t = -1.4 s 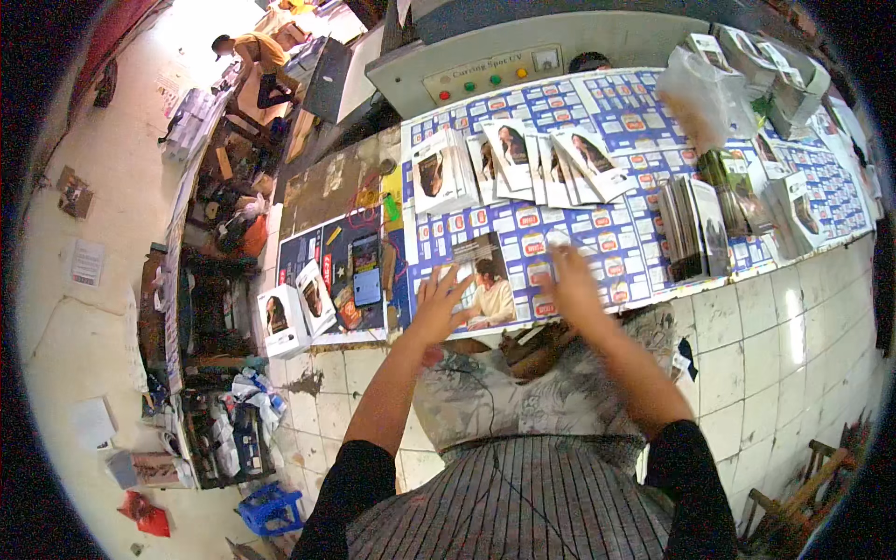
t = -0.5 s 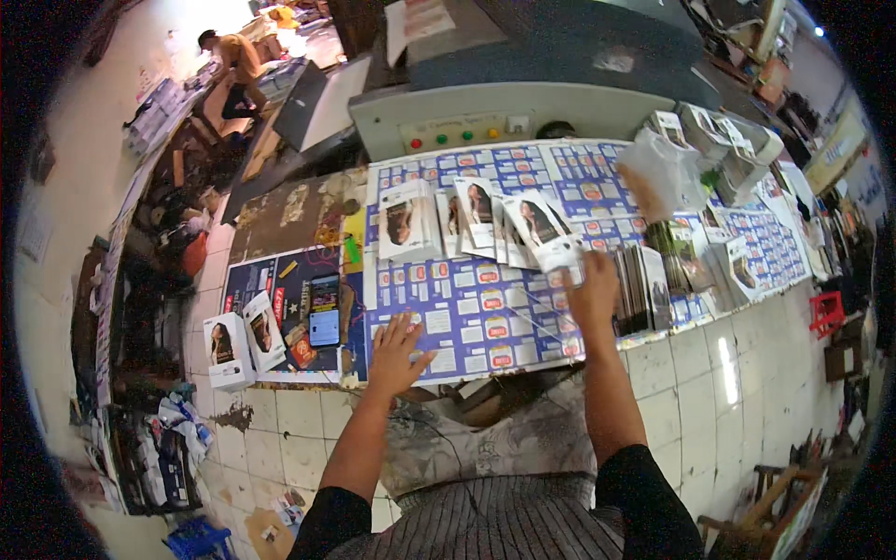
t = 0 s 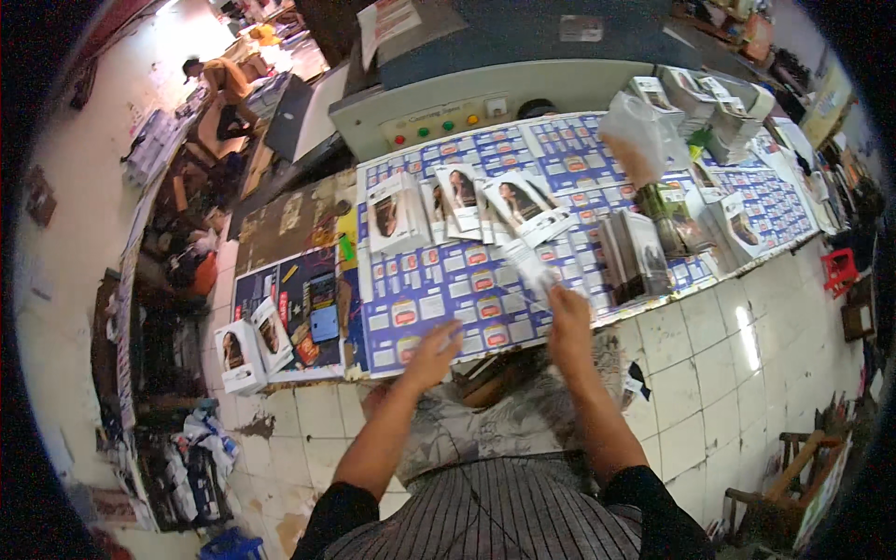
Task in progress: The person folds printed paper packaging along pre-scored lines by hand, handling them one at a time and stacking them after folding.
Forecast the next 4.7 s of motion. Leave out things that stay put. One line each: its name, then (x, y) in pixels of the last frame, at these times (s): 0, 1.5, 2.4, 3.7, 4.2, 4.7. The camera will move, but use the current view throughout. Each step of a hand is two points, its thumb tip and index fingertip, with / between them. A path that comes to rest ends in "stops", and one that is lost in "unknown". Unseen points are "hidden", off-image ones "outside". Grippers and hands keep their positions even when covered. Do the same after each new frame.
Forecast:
printed paper packaging sleeve: (531, 269) (454, 310) (434, 316) (426, 325) stops
left hand: (462, 339)/(458, 322) (433, 324)/(437, 296) (408, 326)/(400, 304) (420, 344)/(409, 312) (420, 344)/(412, 315) (418, 346)/(424, 310)
right hand: (553, 314)/(548, 289) (489, 305)/(496, 297) (446, 321)/(446, 293) (436, 328)/(426, 303) (469, 302)/(471, 269) (481, 302)/(479, 272)

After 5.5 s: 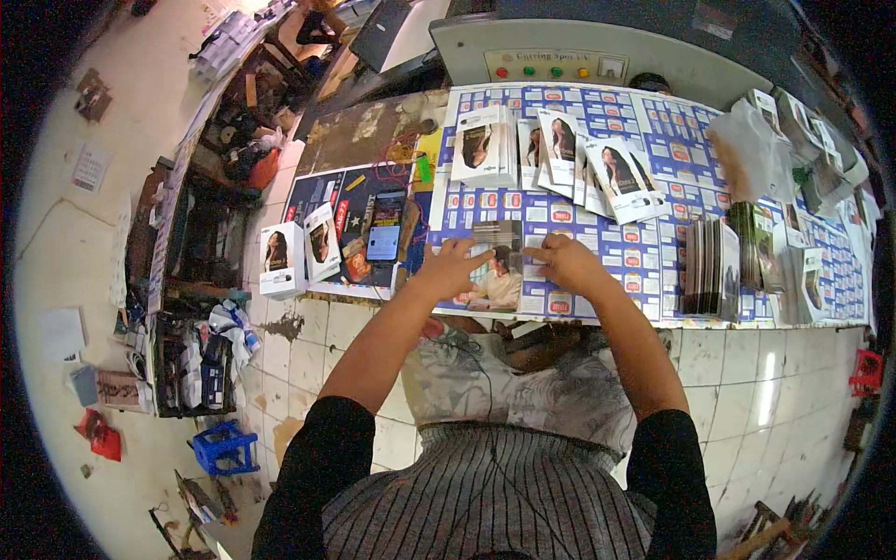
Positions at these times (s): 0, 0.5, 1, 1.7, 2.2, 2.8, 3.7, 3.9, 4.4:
printed paper packaging sleeve: (489, 266) (489, 268) (491, 267) (489, 266) (493, 266) (488, 254) (642, 175) stops
printed paper packaging sleeve: hidden hidden hidden hidden hidden hidden (722, 264) (657, 255) (512, 277)
left hand: (473, 290)/(491, 251) (474, 290)/(491, 252) (475, 287)/(493, 251) (472, 286)/(476, 249) (478, 288)/(487, 254) (476, 284)/(480, 256) (480, 276)/(476, 250) (498, 289)/(493, 264) (487, 290)/(502, 284)
right hand: (545, 271)/(527, 250) (536, 275)/(527, 250) (532, 233)/(525, 208) (508, 303)/(501, 273) (547, 216)/(538, 191) (503, 278)/(507, 269) (696, 297)/(719, 277) (642, 298)/(656, 269) (529, 304)/(557, 270)

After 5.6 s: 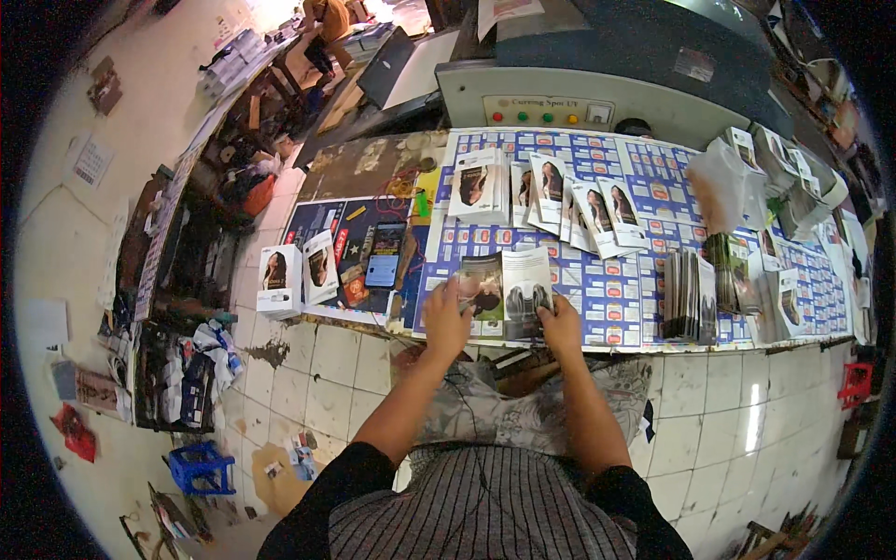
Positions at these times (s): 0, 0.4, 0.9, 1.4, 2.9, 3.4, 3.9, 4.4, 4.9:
printed paper packaging sleeve: (507, 294) (510, 298) (489, 298) (480, 297) stops
left hand: (461, 306)/(454, 282) (497, 319)/(505, 294) (496, 334)/(490, 285) (459, 303)/(461, 282) (467, 327)/(462, 283) stops
right hand: (539, 305)/(545, 295) (537, 305)/(541, 289) (496, 301)/(500, 275) (483, 304)/(488, 274) (477, 308)/(484, 277) (498, 295)/(511, 262) (520, 288)/(528, 255) (483, 306)/(487, 275) (483, 305)/(491, 272)

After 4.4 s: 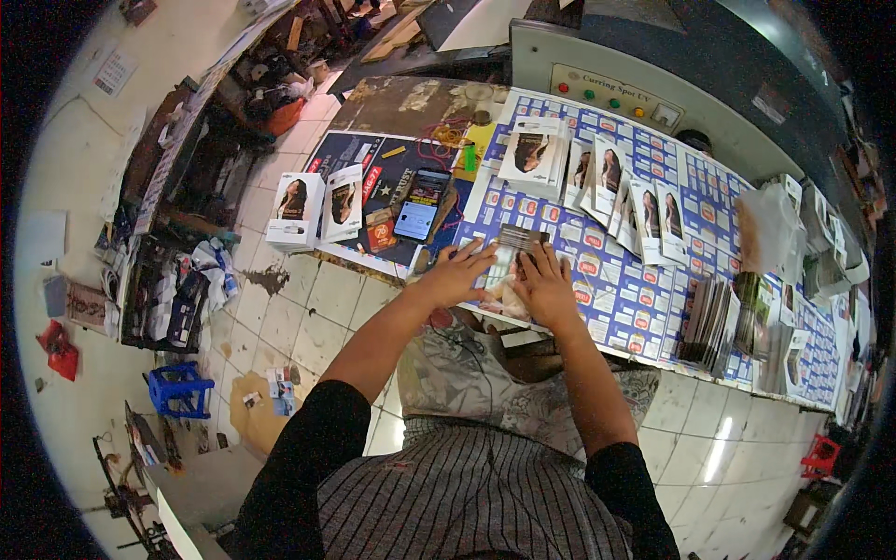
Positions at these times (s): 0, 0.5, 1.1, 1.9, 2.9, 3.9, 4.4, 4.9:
printed paper packaging sleeve: (510, 273) (509, 273) (509, 273) (509, 274) (508, 270) (687, 191) (683, 231) (683, 231)
printed paper packaging sleeve: hidden hidden hidden hidden hidden hidden (731, 320) (554, 275)
right hand: (514, 281)/(525, 250) (514, 280)/(529, 247) (524, 273)/(541, 241) (562, 248)/(571, 221) (554, 280)/(560, 252) (670, 228)/(684, 210) (717, 325)/(741, 322) (541, 332)/(550, 301)

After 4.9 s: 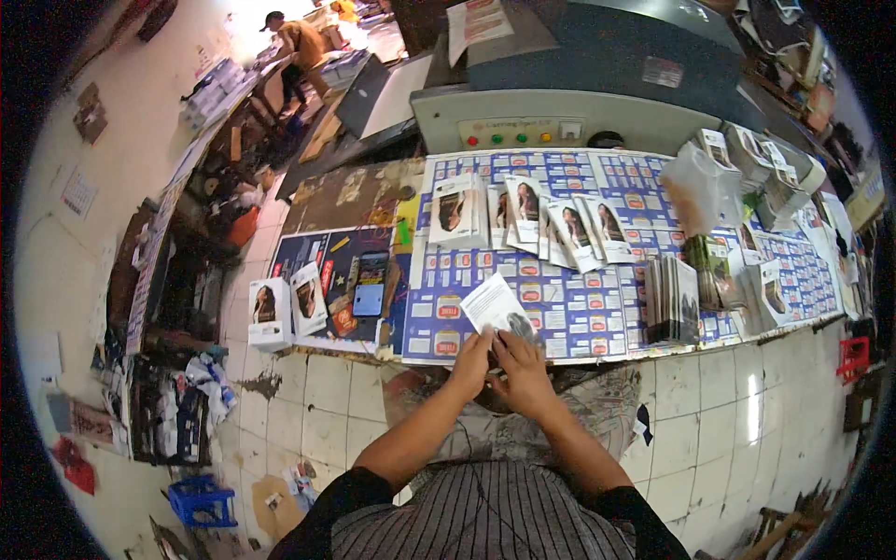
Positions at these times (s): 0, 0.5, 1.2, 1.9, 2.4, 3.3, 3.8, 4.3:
printed paper packaging sleeve: (500, 314) (482, 329) (475, 329) (452, 322) (479, 321) (480, 317) (465, 322) (465, 322)
left hand: (493, 330)/(500, 329) (466, 338)/(484, 331) (459, 337)/(475, 326) (415, 334)/(450, 320) (447, 324)/(431, 307) (479, 340)/(481, 307) (445, 326)/(446, 309) (458, 345)/(447, 307)
right hand: (503, 366)/(500, 336) (495, 357)/(511, 323) (489, 357)/(509, 319) (475, 370)/(471, 349) (520, 323)/(523, 314) (491, 321)/(487, 302) (468, 334)/(469, 305) (472, 335)/(470, 308)

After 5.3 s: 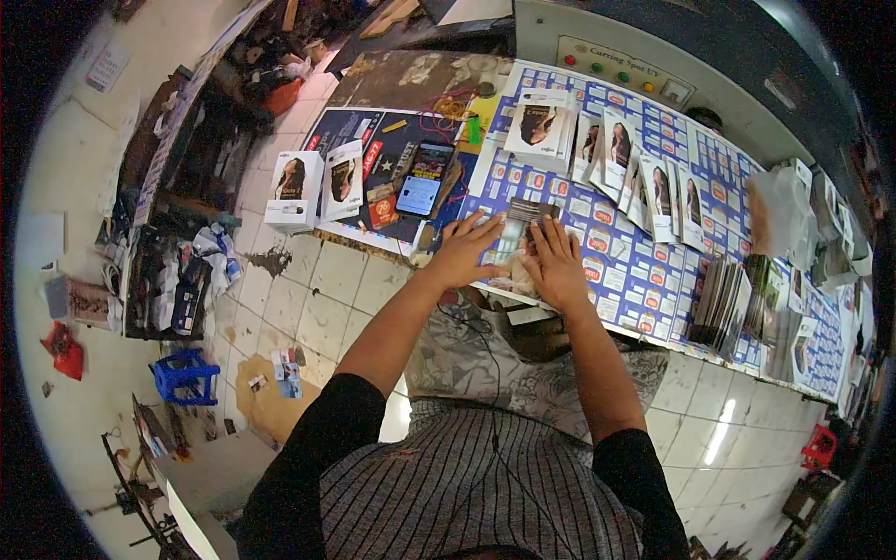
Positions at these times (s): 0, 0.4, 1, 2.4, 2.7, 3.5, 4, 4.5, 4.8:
printed paper packaging sleeve: (518, 246) (517, 246) (517, 248) (519, 248) (517, 239) (682, 202) stops
printed paper packaging sleeve: hidden hidden hidden hidden hidden hidden (615, 260) (543, 259) (545, 263)
left hand: (503, 271)/(503, 225) (499, 273)/(503, 230) (499, 270)/(512, 228) (497, 269)/(513, 232) (496, 268)/(504, 229) (504, 267)/(503, 232) (562, 289)/(568, 280) (523, 268)/(537, 268) (524, 271)/(538, 274)
right hand: (524, 253)/(535, 221) (560, 236)/(580, 208) (562, 232)/(568, 202) (589, 226)/(597, 197) (531, 249)/(542, 240) (697, 254)/(727, 252) (614, 303)/(624, 271) (559, 292)/(588, 262) (558, 289)/(591, 258)

